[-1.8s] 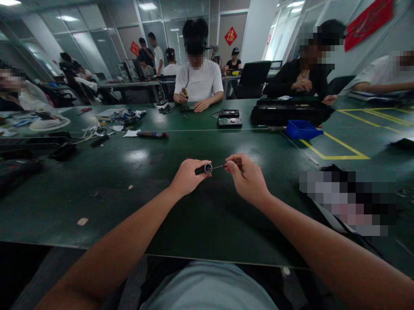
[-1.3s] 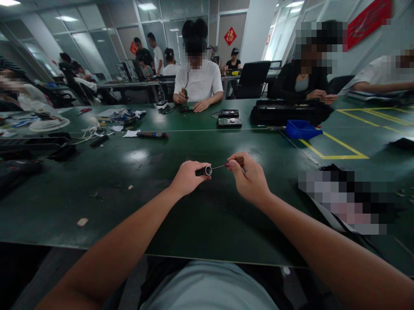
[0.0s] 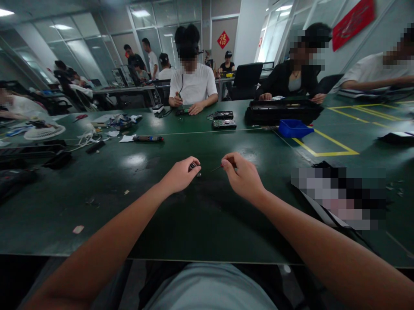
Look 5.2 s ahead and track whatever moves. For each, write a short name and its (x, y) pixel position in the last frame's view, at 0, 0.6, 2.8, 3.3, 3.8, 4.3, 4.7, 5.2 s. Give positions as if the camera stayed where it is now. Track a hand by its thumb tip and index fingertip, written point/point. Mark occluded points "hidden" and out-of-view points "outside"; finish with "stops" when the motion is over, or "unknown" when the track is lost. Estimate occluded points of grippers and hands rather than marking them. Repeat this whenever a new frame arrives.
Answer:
black wristwatch with silver case: (193, 166) (189, 168) hidden hidden (35, 186) (146, 166) (196, 163) (202, 173)

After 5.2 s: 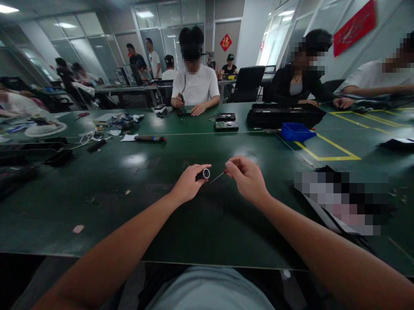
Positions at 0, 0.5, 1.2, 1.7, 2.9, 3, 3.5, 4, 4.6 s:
small red-handled screwdriver: (223, 173) (224, 165) (222, 169) (223, 169) (226, 163) (225, 164) (223, 170) stops
right hand: (226, 163)/(226, 168) (229, 161)/(227, 160) (222, 168)/(225, 168) (226, 165)/(223, 168) (233, 155)/(231, 158) (232, 157)/(229, 160) (224, 164)/(227, 174) (224, 163)/(229, 179) (226, 164)/(225, 169)

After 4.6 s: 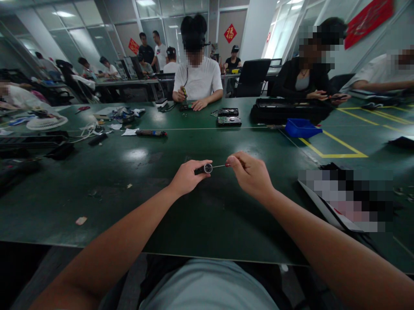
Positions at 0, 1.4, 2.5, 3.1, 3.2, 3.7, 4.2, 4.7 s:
right hand: (229, 159)/(228, 164) (239, 151)/(235, 155) (231, 157)/(225, 152) (229, 161)/(227, 146) (230, 163)/(230, 143) (228, 160)/(230, 158) (229, 161)/(226, 154) (229, 159)/(226, 161)

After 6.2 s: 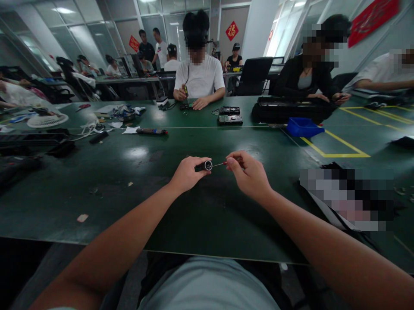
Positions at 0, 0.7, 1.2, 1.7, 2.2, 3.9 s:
black wristwatch with silver case: (205, 166) (204, 167) (199, 156) (205, 170) (210, 176) (23, 182)
small red-handled screwdriver: (224, 164) (227, 164) (228, 164) (237, 164) stops
small round watch part: hidden (210, 169) (213, 179) (213, 179) hidden hidden
left hand: (210, 172)/(212, 160) (208, 173)/(212, 162) (205, 160)/(205, 154) (211, 172)/(214, 168) (216, 180)/(213, 177) (26, 177)/(27, 173)

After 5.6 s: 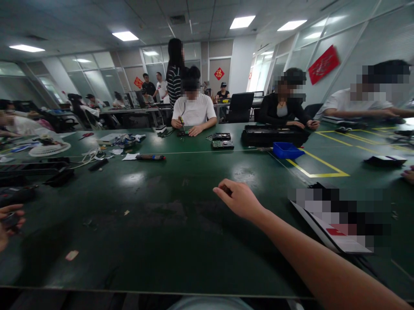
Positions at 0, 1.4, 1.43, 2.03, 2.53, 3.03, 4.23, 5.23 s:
black wristwatch with silver case: hidden hidden hidden hidden (64, 196) (191, 183) (204, 190) (204, 192)
right hand: (215, 189)/(219, 194) (215, 191)/(219, 195) (215, 191)/(219, 195) (215, 192)/(219, 196) (214, 192)/(217, 192) (214, 192)/(216, 196) (224, 182)/(224, 182) (219, 190)/(219, 189)

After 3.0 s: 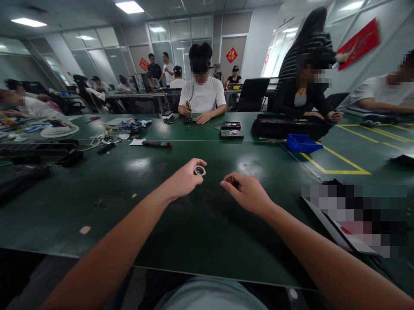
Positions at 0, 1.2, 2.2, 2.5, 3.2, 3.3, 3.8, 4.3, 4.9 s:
black wristwatch with silver case: (199, 171) (212, 179) (212, 180) (208, 177) (210, 179) stops
small red-handled screwdriver: (234, 183) (232, 175) (229, 179) (225, 179) (228, 176) (230, 175) (234, 174) (230, 176) (228, 178)
left hand: (200, 179)/(206, 167) (216, 186)/(218, 174) (216, 186)/(219, 175) (212, 183)/(215, 172) (214, 185)/(217, 174) stops
right hand: (223, 182)/(224, 185) (235, 171)/(234, 171) (229, 180)/(229, 178) (227, 181)/(223, 183) (232, 173)/(230, 173) (236, 170)/(231, 172) (243, 163)/(239, 168) (233, 171)/(234, 176) (233, 173)/(229, 176)

